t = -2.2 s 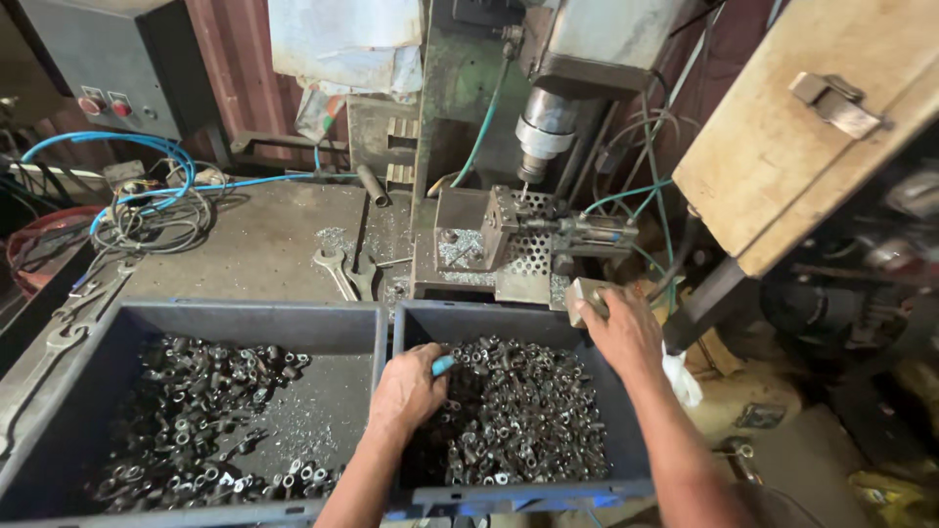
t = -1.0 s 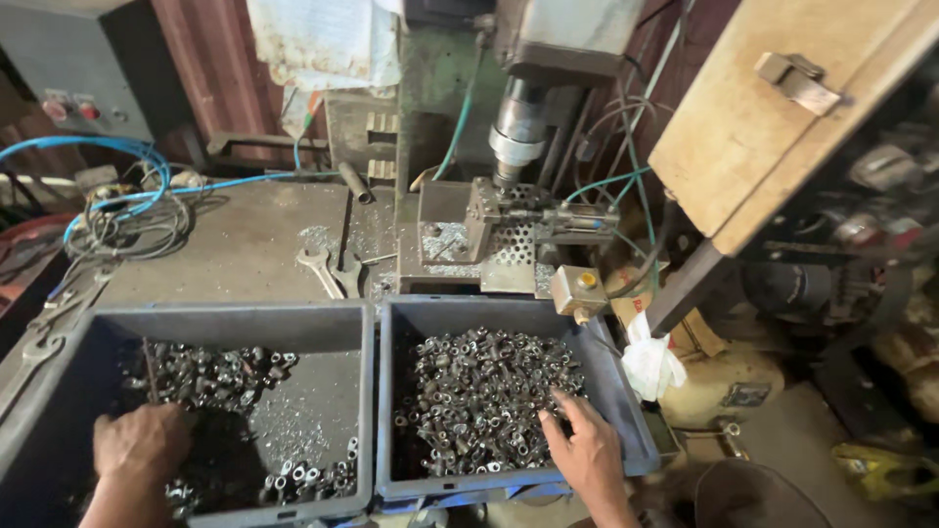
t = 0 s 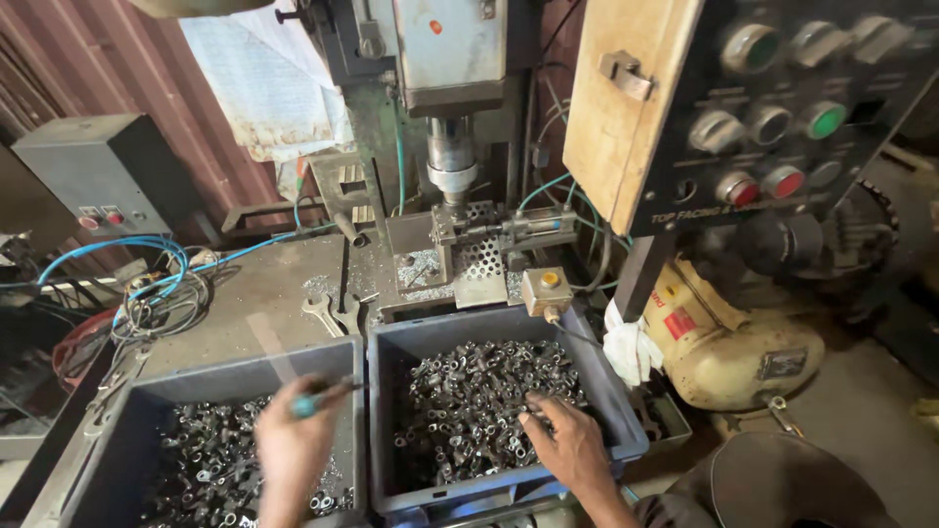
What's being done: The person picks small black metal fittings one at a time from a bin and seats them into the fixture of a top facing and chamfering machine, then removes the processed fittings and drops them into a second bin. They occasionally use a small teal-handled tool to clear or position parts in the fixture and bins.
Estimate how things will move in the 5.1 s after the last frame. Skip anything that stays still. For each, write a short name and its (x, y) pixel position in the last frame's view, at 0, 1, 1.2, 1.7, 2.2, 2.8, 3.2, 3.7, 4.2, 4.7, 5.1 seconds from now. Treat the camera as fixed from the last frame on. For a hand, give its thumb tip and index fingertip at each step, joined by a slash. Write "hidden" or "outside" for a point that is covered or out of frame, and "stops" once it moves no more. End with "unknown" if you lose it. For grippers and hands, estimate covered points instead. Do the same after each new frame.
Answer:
teal-handled metal tool: (301, 403) (498, 405) (456, 410) (442, 424) (443, 255) (434, 244) (404, 375) (408, 371) stops
small black metal fitting: (534, 412) (562, 393) (564, 392) (599, 366) (607, 369) (602, 371) (571, 347) (477, 253) (483, 242) (472, 233) (473, 231)
left hand: (336, 398)/(328, 381) (507, 428)/(511, 399) (459, 439)/(452, 379) (449, 425)/(449, 399) (441, 262)/(437, 254) (443, 252)/(439, 248) (410, 376)/(407, 354) stops
right hand: (524, 416)/(530, 396) (550, 398)/(550, 394) (553, 399)/(552, 389) (585, 373)/(588, 362) (593, 378)/(594, 370) (590, 381)/(588, 372) (578, 358)/(574, 348) (486, 250)/(488, 249) (497, 242)/(499, 242) (478, 239)/(478, 233) (537, 283)/(554, 275)

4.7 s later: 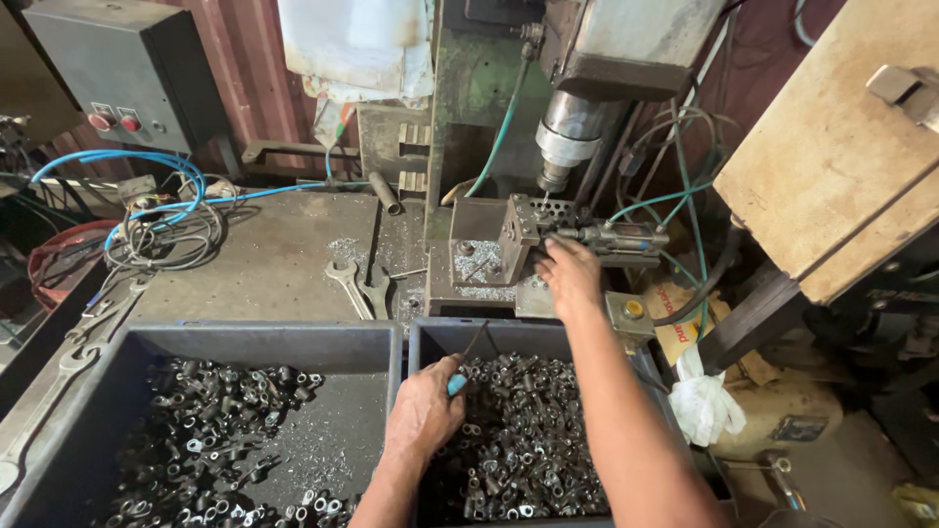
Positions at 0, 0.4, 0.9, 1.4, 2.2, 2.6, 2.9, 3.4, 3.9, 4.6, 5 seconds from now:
teal-handled metal tool: (458, 378) (459, 378) (452, 373) (244, 380) hidden hidden hidden (205, 440) (501, 459) (617, 452) (551, 269)
left hand: (455, 386)/(459, 355) (454, 388)/(459, 356) (452, 382)/(457, 357) (238, 420)/(244, 425) (223, 471)/(218, 478) (225, 493)/(222, 490) (222, 496)/(215, 489) (221, 474)/(210, 469) (496, 472)/(514, 440) (617, 463)/(636, 431) (535, 270)/(537, 262)
right hand: (549, 243)/(549, 235) (619, 312)/(635, 305) (578, 459)/(595, 430) (575, 461)/(588, 441) (578, 465)/(589, 445) (579, 464)/(590, 442) (597, 467)/(601, 437) (584, 471)/(597, 448) (583, 472)/(582, 442) (596, 471)/(592, 454) (589, 471)/(585, 451)

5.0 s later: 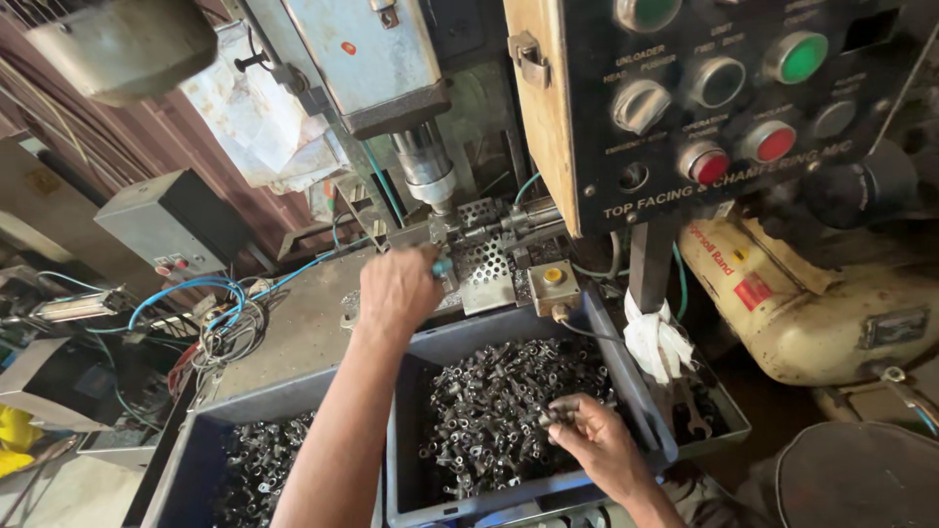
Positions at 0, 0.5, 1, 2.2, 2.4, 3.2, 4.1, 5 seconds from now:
teal-handled metal tool: (442, 268) (426, 291) (426, 398) (425, 394) (426, 395) (376, 400) (253, 477) (379, 418)
small black metal fitting: (558, 417) (557, 412) (537, 374) (472, 234) stops
left hand: (424, 275)/(429, 267) (439, 299)/(437, 292) (430, 402)/(431, 381) (423, 397)/(428, 380) (426, 399)/(430, 379) (380, 409)/(379, 378) (268, 513)/(271, 514) (415, 409)/(417, 400)
right hand: (551, 431)/(547, 414) (553, 428)/(550, 409) (542, 370)/(536, 366) (510, 273)/(520, 252) (543, 288)/(564, 270) (539, 427)/(551, 401) (538, 428)/(551, 404) (537, 432)/(545, 405)

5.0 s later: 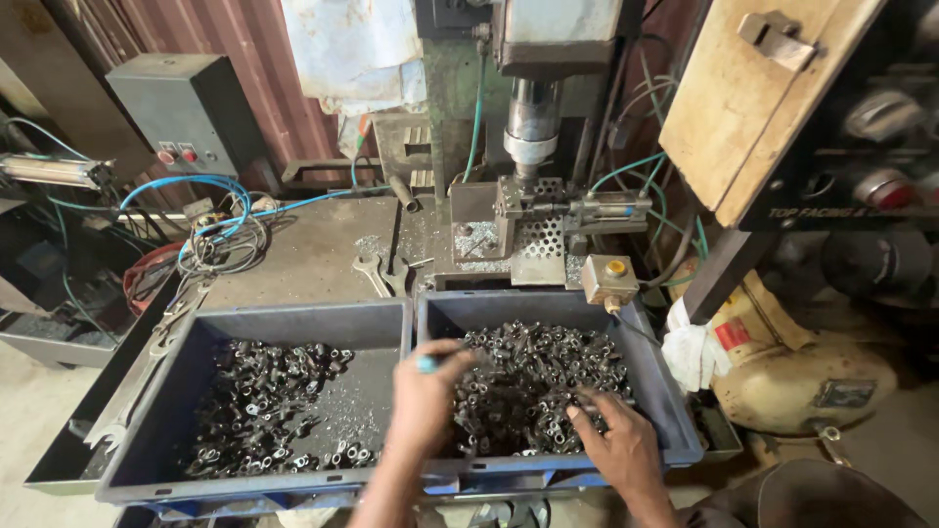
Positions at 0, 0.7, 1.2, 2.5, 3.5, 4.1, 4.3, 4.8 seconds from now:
teal-handled metal tool: (427, 362) (579, 395) (508, 258) (463, 289) (466, 353) (467, 350) (468, 349) (399, 346)
small black metal fitting: (540, 208) (540, 208) (540, 208) (512, 261) hidden hidden hidden hidden
small black metal fitting: hidden (622, 385) (613, 392) (598, 393) (539, 215) stops
left hand: (467, 361)/(467, 354) (600, 413)/(600, 395) (499, 265)/(508, 230) (479, 295)/(477, 285) (463, 361)/(469, 337) (460, 358)/(467, 337) (462, 361)/(468, 340) (400, 355)/(403, 320)
right hand: (575, 410)/(583, 388) (615, 394)/(608, 385) (593, 401)/(602, 384) (593, 406)/(590, 397) (548, 214)/(550, 212) (601, 270)/(617, 260) (601, 274)/(619, 262) (569, 401)/(581, 382)

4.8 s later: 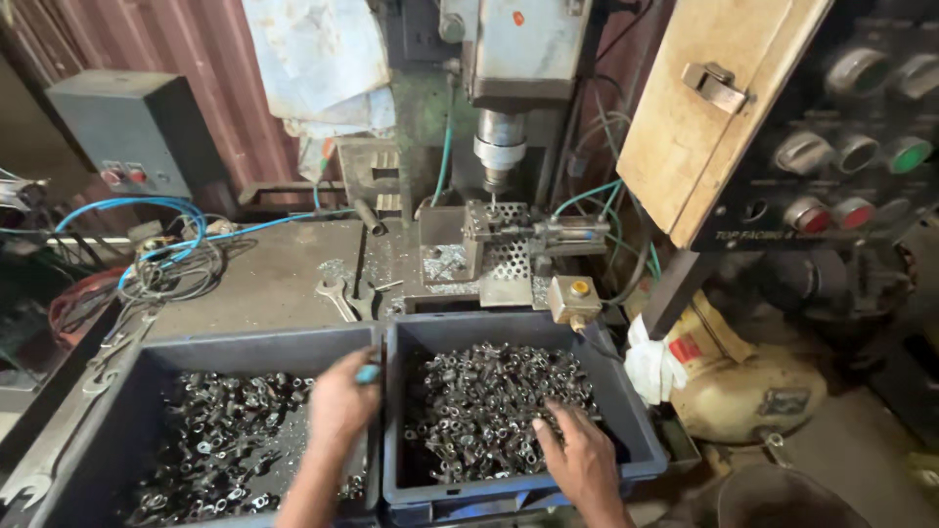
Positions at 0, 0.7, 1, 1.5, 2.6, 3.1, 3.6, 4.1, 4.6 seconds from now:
teal-handled metal tool: (368, 373) (206, 425) (205, 431) (367, 410) (495, 418) (481, 408) (469, 259) (481, 234) (458, 258)
small black metal fitting: hidden hidden hidden hidden (534, 424) (552, 419) stops
left hand: (369, 382)/(372, 346) (222, 464)/(219, 467) (228, 465)/(224, 466) (402, 414)/(391, 403) (526, 419)/(510, 391) (498, 414)/(494, 390) (464, 266)/(467, 255) (476, 245)/(473, 239) (463, 264)/(460, 256)
right hand: (540, 421)/(551, 402) (533, 425)/(545, 405) (533, 427)/(545, 409) (536, 431)/(546, 403) (533, 440)/(535, 415) (543, 425)/(547, 415) (552, 423)/(558, 415) (551, 428)/(552, 418) (551, 424)/(550, 415)

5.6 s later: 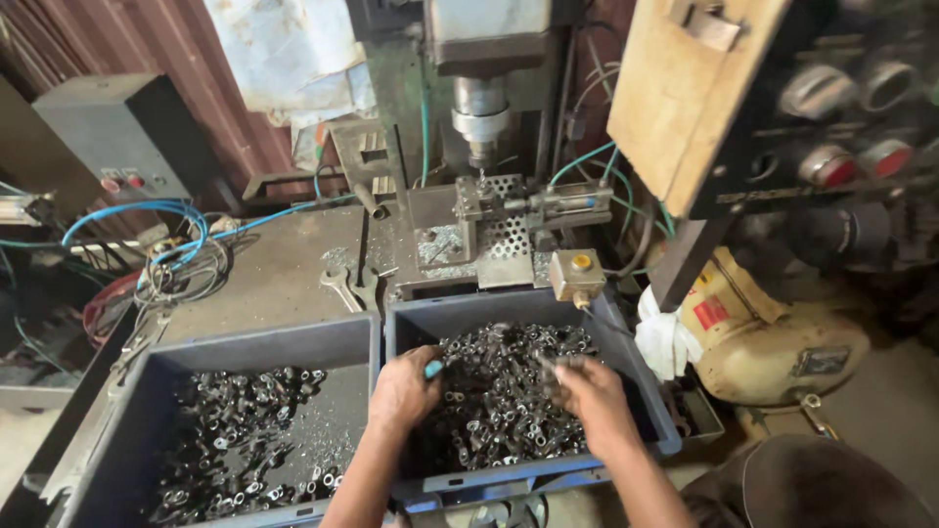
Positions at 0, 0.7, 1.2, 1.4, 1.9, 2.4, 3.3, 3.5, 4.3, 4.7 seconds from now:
teal-handled metal tool: (434, 368) (438, 365) (437, 361) (436, 361) (427, 354) (251, 369) (245, 397) (248, 394) (529, 407) (512, 372)
small black metal fitting: (552, 368) (505, 215) (501, 206) stops
left hand: (435, 375)/(437, 354) (435, 369)/(439, 347) (433, 367)/(438, 344) (434, 367)/(440, 343) (428, 360)/(429, 333) (253, 404)/(261, 402) (273, 428)/(271, 435) (278, 425)/(271, 430) (545, 389)/(554, 395) (523, 384)/(499, 325)
right hand: (561, 372)/(556, 368) (515, 215)/(520, 213) (523, 259)/(532, 232) (568, 273)/(580, 244) (543, 389)/(564, 344) (540, 409)/(552, 379) (541, 407)/(552, 380) (539, 409)/(551, 382) (569, 404)/(573, 378) (577, 393)/(576, 374)

